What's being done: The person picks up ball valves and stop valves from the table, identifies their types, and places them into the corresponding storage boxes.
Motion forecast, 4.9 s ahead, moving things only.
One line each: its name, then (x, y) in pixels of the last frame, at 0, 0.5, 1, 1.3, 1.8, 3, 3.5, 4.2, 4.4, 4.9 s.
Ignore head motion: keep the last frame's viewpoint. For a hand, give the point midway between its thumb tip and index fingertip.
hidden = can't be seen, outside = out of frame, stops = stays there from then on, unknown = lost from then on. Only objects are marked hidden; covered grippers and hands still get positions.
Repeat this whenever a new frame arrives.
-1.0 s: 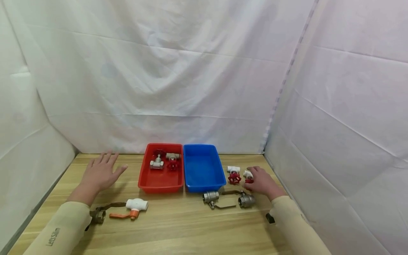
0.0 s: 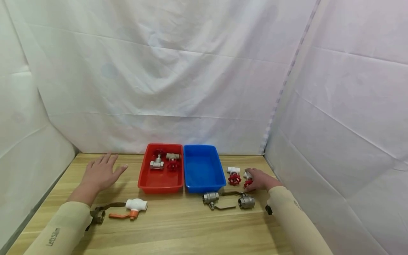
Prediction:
white stop valve with red handwheel: (248, 178) (247, 178) (247, 178) (247, 179) (248, 179) (248, 172) (244, 170) (237, 169) (233, 168) (219, 166)
right hand: (245, 181) (245, 181) (245, 180) (245, 181) (245, 181) (244, 173) (241, 171) (233, 170) (230, 170) (214, 167)

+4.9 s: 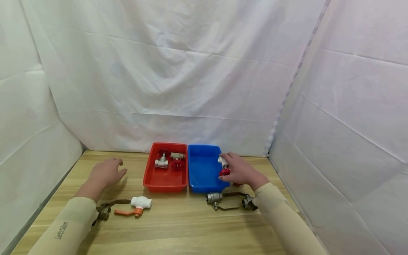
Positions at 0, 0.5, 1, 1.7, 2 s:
white stop valve with red handwheel: (224, 166) (212, 165) (201, 164) (190, 164) (185, 165)
right hand: (219, 167) (206, 166) (195, 165) (183, 166) (179, 167)

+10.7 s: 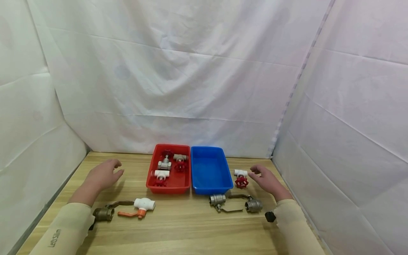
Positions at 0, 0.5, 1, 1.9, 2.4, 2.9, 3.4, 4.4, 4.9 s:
right hand: (250, 172) (247, 174) (241, 176) (236, 177) (235, 178) (234, 179) (234, 179) (235, 179) (237, 177)

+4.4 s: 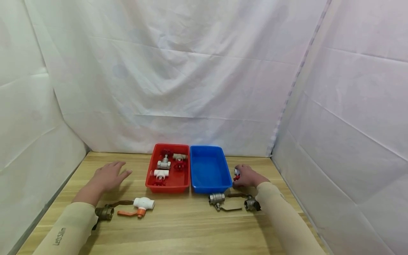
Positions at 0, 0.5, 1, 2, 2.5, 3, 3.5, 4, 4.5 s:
white stop valve with red handwheel: (237, 174) (239, 173) (239, 167) (236, 164) (225, 165) (211, 164) (202, 163) (195, 163) (188, 163)
right hand: (234, 177) (236, 176) (235, 169) (230, 166) (218, 167) (204, 167) (195, 165) (188, 165) (180, 167)

